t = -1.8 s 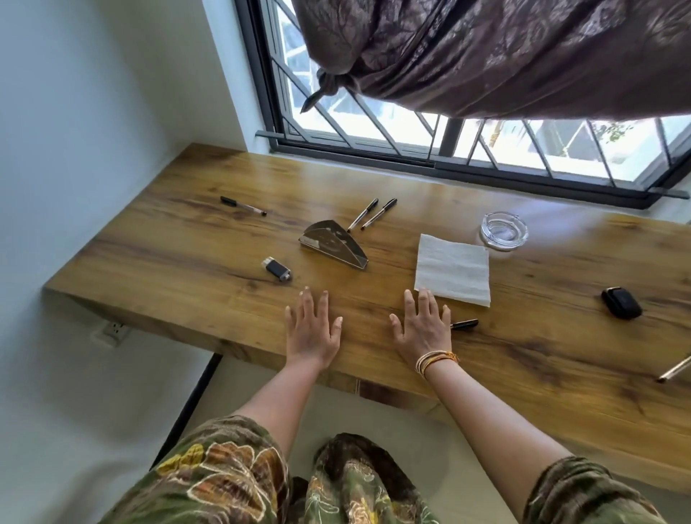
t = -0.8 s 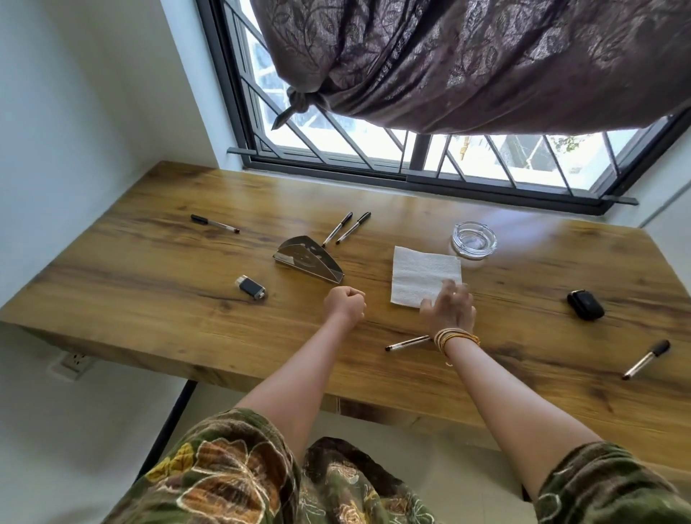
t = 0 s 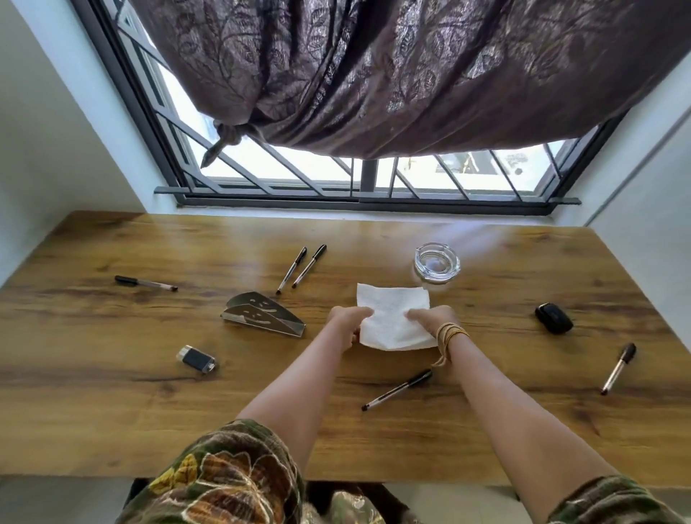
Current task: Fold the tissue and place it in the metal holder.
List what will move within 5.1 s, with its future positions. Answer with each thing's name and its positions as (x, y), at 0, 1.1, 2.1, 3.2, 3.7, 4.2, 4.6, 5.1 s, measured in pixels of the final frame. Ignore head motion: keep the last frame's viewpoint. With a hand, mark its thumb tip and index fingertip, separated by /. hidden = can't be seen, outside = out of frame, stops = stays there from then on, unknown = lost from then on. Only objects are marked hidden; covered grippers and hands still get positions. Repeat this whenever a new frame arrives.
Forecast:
white paper tissue: (394, 317) (388, 319) (373, 305) (302, 312) (259, 285) (243, 279) (249, 289) (244, 298)
metal napkin holder: (262, 314) (262, 314) (262, 314) (262, 314) (262, 314) (259, 316) (251, 325) (254, 321)
left hand: (373, 313)/(351, 318) (376, 279)/(380, 293) (359, 279)/(371, 303) (308, 299)/(306, 298) (228, 310)/(223, 295) (248, 322)/(232, 295) (241, 304)/(234, 287) (225, 304)/(226, 295)
right hand: (407, 313)/(426, 318) (405, 294)/(392, 285) (372, 308)/(366, 299) (300, 316)/(311, 312) (270, 287)/(277, 279) (261, 285)/(264, 274) (266, 296)/(260, 279) (272, 300)/(268, 293)

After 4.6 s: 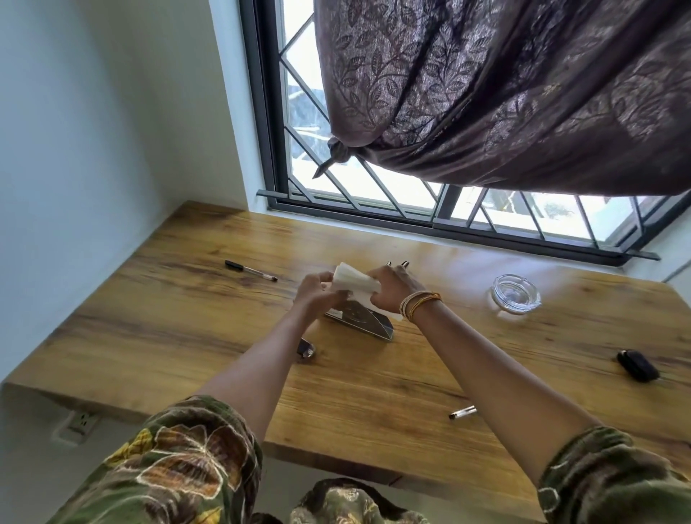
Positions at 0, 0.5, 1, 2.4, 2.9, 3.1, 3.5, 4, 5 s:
white paper tissue: (361, 287) (351, 295) (358, 301) (213, 233) (169, 214) (167, 211) (169, 209) (170, 211) (172, 217)
metal napkin holder: (362, 319) (358, 316) (359, 316) (215, 240) (170, 216) (168, 214) (169, 212) (172, 216) (175, 228)
left hand: (351, 299)/(342, 284) (330, 298)/(328, 291) (329, 311)/(335, 286) (196, 242)/(188, 243) (161, 226)/(144, 234) (164, 225)/(145, 231) (166, 225)/(147, 228) (165, 225)/(150, 231) (232, 287)/(204, 286)
right hand: (375, 296)/(367, 281) (375, 301)/(370, 294) (375, 313)/(372, 293) (230, 247)/(253, 232) (190, 232)/(207, 221) (201, 236)/(210, 226) (214, 239)/(218, 231) (222, 241)/(225, 234) (287, 290)/(288, 279)

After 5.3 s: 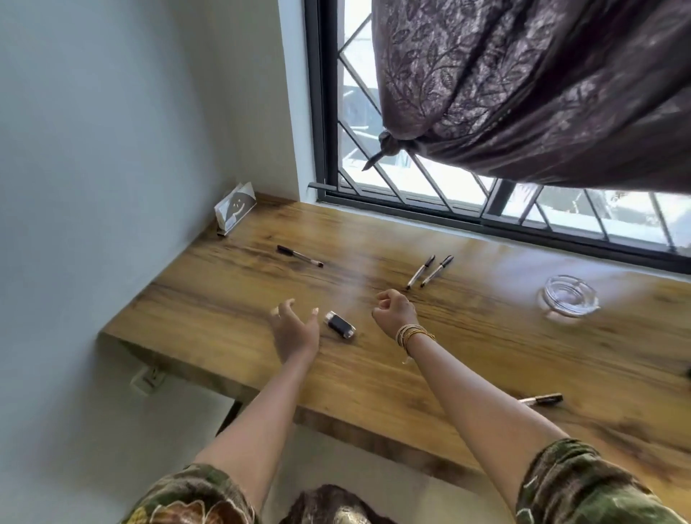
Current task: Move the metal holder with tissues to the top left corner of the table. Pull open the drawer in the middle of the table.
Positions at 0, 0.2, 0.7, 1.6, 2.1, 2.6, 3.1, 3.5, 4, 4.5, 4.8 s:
left hand: (318, 311)/(295, 304) (344, 332)/(323, 321) (421, 469)/(407, 418) (421, 452)/(414, 426) (422, 482)/(424, 420) outside/(478, 518) (462, 493)/(484, 497) outside outside outside outside
right hand: (380, 313)/(379, 303) (402, 342)/(400, 329) (449, 472)/(440, 427) (459, 449)/(448, 435) (467, 513)/(469, 518) (568, 519)/(544, 495) outside/(546, 514) outside outside outside outside

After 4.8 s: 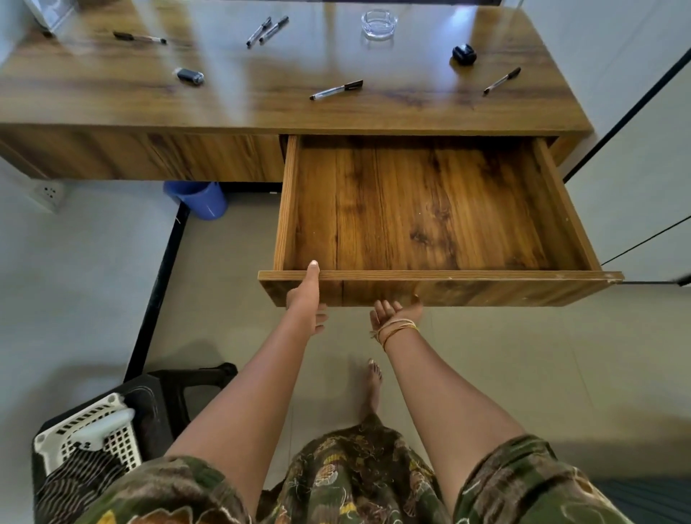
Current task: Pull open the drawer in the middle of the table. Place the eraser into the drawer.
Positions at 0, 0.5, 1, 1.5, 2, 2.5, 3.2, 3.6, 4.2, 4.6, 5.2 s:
eraser in black sleeve: (189, 76) (189, 76) (189, 76) (189, 76) (187, 74) (202, 80) (292, 113) (327, 157) (315, 174) stops
left hand: (317, 265)/(319, 293) (315, 217)/(320, 239) (256, 141)/(258, 144) (189, 92)/(181, 87) (192, 98)/(176, 82) (194, 100)/(176, 83) (278, 120)/(268, 101) (300, 145)/(281, 108) (302, 150)/(282, 110) (302, 150)/(282, 109) (316, 173)/(306, 145)
right hand: (412, 295)/(392, 296) (403, 220)/(387, 226) (326, 139)/(316, 143) (232, 73)/(221, 74) (189, 74)/(205, 71) (200, 85)/(213, 80) (292, 126)/(304, 122) (322, 164)/(334, 162) (310, 181)/(329, 183) (311, 183)/(329, 184) (347, 215)/(356, 216)

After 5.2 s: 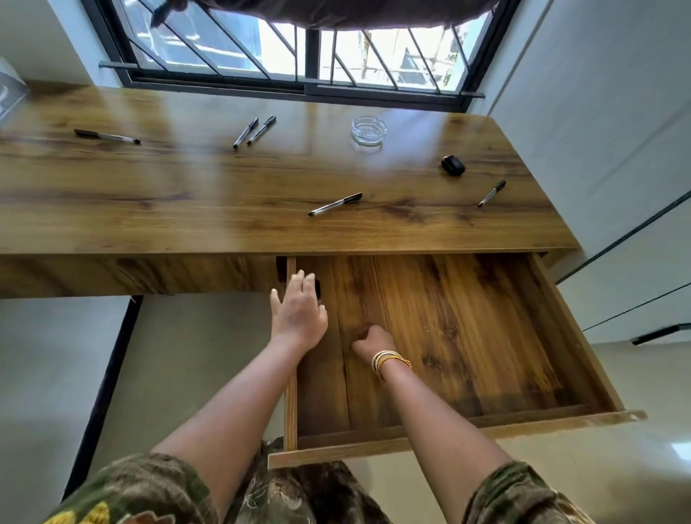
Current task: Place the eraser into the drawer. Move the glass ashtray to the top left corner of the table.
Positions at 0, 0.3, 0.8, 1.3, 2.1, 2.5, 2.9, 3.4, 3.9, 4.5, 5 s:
glass ashtray: (368, 130) (368, 130) (368, 130) (368, 130) (368, 130) (368, 130) (369, 127) (355, 130) (198, 115) (33, 144) outside
left hand: (325, 308)/(312, 274) (340, 352)/(333, 320) (338, 342)/(331, 310) (301, 257)/(292, 232) (212, 180)/(212, 167) (258, 160)/(259, 150) (302, 151)/(303, 135) (298, 127)/(302, 126) (179, 110)/(177, 109) (10, 142)/outside outside
right hand: (356, 345)/(363, 340) (360, 374)/(368, 368) (354, 370)/(359, 361) (329, 267)/(328, 264) (258, 182)/(253, 183) (288, 148)/(287, 147) (357, 125)/(373, 135) (353, 128)/(354, 128) (205, 103)/(209, 96) (33, 130)/(38, 130) outside

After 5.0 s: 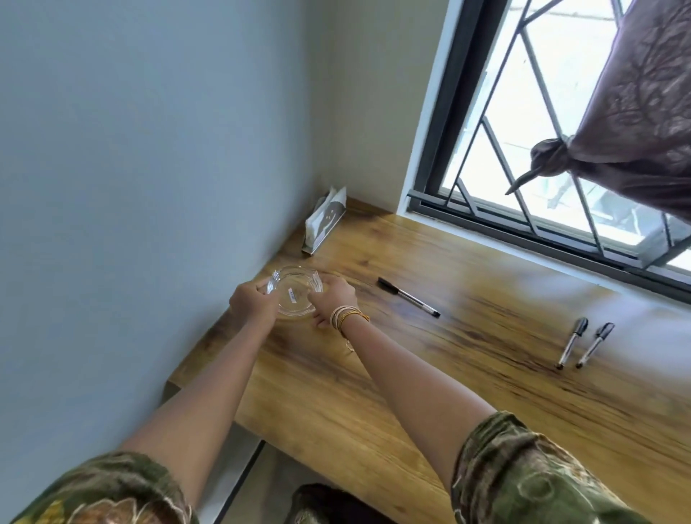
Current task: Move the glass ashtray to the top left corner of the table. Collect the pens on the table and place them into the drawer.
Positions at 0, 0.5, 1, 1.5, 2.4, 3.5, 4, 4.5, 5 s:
clear pen with black cap: (408, 297) (408, 297) (408, 297) (409, 296) (470, 305) (470, 314) stops
clear pen with black cap: (572, 342) (572, 342) (572, 342) (572, 342) (572, 342) (479, 315) (473, 318) stops
clear pen with black cap: (595, 345) (595, 345) (595, 345) (595, 345) (595, 345) (595, 345) (595, 345) (591, 342) (482, 313)
left hand: (280, 291)/(269, 280) (269, 297)/(263, 283) (274, 292)/(260, 286) (346, 299)/(348, 289) (475, 303)/(465, 302) (479, 310)/(482, 310) (479, 313)/(477, 312) (480, 313)/(477, 311) (473, 312)/(481, 311)
right hand: (307, 294)/(314, 278) (308, 299)/(310, 281) (320, 293)/(323, 284) (411, 307)/(425, 301) (527, 324)/(519, 329) (480, 320)/(480, 331) (555, 330)/(550, 332) (587, 354)/(598, 349) (486, 328)/(487, 322)

